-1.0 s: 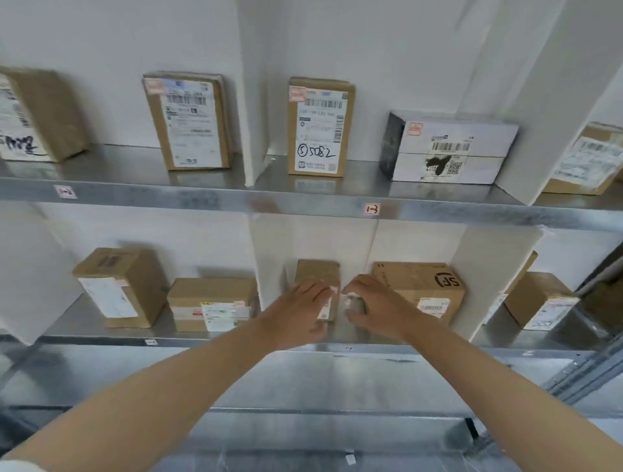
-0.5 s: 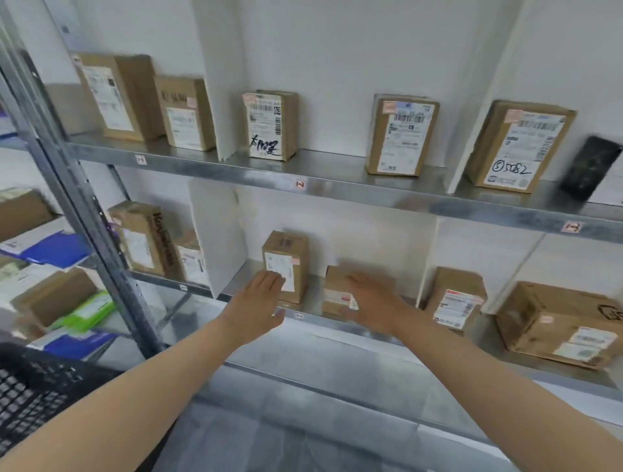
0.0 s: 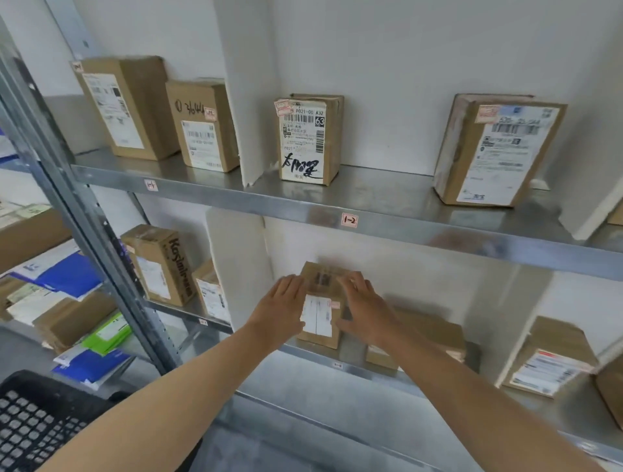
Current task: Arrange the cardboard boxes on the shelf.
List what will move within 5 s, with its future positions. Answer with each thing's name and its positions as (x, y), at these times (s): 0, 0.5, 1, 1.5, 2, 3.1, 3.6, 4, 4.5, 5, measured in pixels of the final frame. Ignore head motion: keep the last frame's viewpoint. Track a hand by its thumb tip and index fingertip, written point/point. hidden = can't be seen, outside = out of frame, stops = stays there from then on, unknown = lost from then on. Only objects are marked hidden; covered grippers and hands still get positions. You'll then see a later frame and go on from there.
small upright cardboard box with white label and dark print on top: (321, 305) (320, 295) (314, 286) stops
flat wide cardboard box with red-and-white tape: (421, 343) (421, 343) (421, 343) (412, 344) (421, 331) stops
small short cardboard box with barcode label: (211, 290) (211, 290) (211, 290) hidden hidden (232, 284) (228, 299) stops
tall cardboard box with black brand lettering on its side: (160, 265) (160, 265) (160, 265) (160, 265) (160, 265) (160, 265) (136, 263) (155, 262) (173, 251) (172, 249)
left hand: (295, 339)/(294, 291) (300, 324)/(306, 272) (337, 311)/(344, 273) (386, 345)/(398, 305) (391, 345)/(402, 306) (174, 332)/(176, 299) (113, 266)/(110, 238) (139, 256)/(130, 223) (156, 238)/(147, 214) (161, 234)/(162, 206)
right hand: (334, 317)/(338, 276) (322, 328)/(330, 278) (362, 321)/(370, 277) (452, 351)/(446, 318) (457, 339)/(446, 303) (167, 321)/(178, 286) (142, 264)/(151, 236) (156, 259)/(172, 227) (164, 247)/(181, 221) (169, 250)/(194, 219)

